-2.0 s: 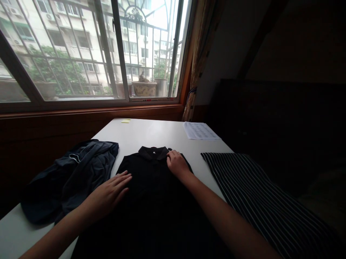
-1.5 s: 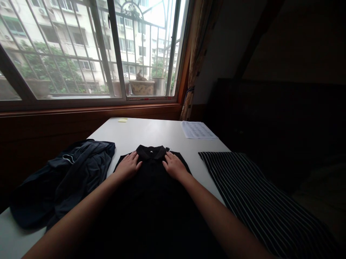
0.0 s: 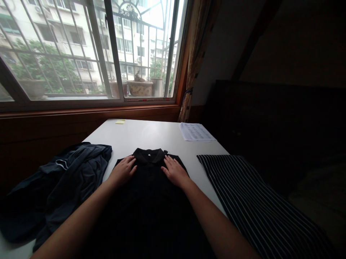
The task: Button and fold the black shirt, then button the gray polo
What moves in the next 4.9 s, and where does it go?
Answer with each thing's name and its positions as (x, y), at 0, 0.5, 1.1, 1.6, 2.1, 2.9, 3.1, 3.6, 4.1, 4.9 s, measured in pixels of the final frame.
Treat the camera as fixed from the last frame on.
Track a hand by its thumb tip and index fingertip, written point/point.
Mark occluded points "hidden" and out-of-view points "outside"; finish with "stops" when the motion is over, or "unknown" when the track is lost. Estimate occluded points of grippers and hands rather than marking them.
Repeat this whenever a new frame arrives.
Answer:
left hand: (136, 166)/(138, 160) (136, 167)/(138, 160) (136, 167)/(137, 160) (136, 167)/(138, 160) (137, 169)/(137, 161) (131, 189)/(132, 172) (127, 195)/(128, 176) (130, 171)/(129, 160) (118, 159)/(118, 155) (107, 155)/(110, 151)

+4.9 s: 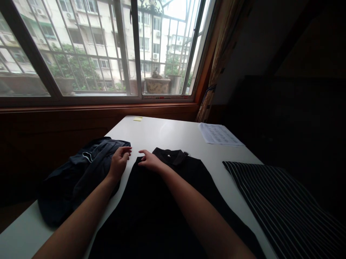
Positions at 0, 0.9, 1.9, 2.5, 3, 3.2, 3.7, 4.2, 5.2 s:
left hand: (129, 152)/(131, 148) (136, 155)/(141, 154) (132, 223)/(142, 201) (136, 203)/(146, 195) (194, 168)/(195, 160) (199, 167)/(197, 156) (202, 165)/(200, 153) (206, 163)/(203, 156) (215, 188)/(217, 175)
right hand: (139, 165)/(138, 153) (135, 161)/(135, 156) (136, 159)/(137, 153) (190, 183)/(184, 180) (224, 228)/(216, 203) (226, 237)/(218, 209) (228, 241)/(220, 211) (237, 238)/(228, 228) (245, 222)/(234, 208)

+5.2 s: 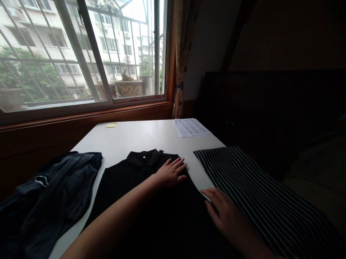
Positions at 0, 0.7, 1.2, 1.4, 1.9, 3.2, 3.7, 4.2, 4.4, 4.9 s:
black polo shirt: (146, 209) (146, 209) (146, 209) (148, 215) (152, 212) (173, 210) (176, 211) (183, 211) (183, 205) (180, 193)
left hand: (186, 178)/(188, 165) (117, 195)/(124, 187) (96, 240)/(108, 233) (103, 244)/(112, 241) (121, 168)/(121, 160) unknown
right hand: (209, 201)/(200, 192) (217, 222)/(209, 200) (218, 204)/(211, 184) (218, 195)/(212, 177) (230, 227)/(226, 199) (198, 156)/(196, 150) (225, 179)/(222, 178) (267, 194)/(260, 181) (267, 176)/(265, 168) (229, 133)/(229, 132)

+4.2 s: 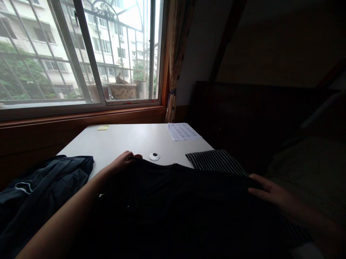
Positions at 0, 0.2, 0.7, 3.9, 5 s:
black polo shirt: (176, 212) (177, 205) (173, 195) (172, 208) (170, 208)
left hand: (135, 160)/(133, 160) (127, 153)/(126, 154) (119, 146)/(118, 146) (109, 178)/(111, 174) (115, 166)/(110, 166)
right hand: (248, 191)/(243, 180) (248, 175)/(246, 169) (216, 138)/(217, 137) (222, 166)/(228, 168) unknown

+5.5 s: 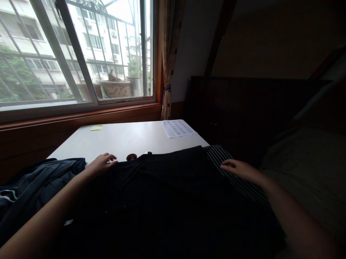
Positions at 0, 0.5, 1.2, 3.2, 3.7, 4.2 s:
black polo shirt: (165, 206) (167, 199) (167, 195) hidden hidden (165, 207)
left hand: (118, 162)/(117, 161) (139, 159)/(138, 160) (137, 155)/(137, 155) unknown
right hand: (221, 167)/(221, 165) (194, 148)/(193, 143) (197, 140)/(194, 136) unknown

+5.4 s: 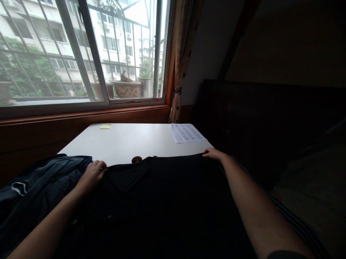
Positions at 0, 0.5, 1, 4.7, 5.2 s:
black polo shirt: (165, 209) (165, 209) (165, 208) (167, 258) (167, 255)
left hand: (107, 169)/(106, 169) (112, 166)/(113, 165) (114, 165)/(112, 164) unknown
right hand: (202, 154)/(202, 152) (207, 150)/(205, 149) (210, 145)/(209, 144) (269, 215)/(265, 206) (245, 193)/(248, 193)

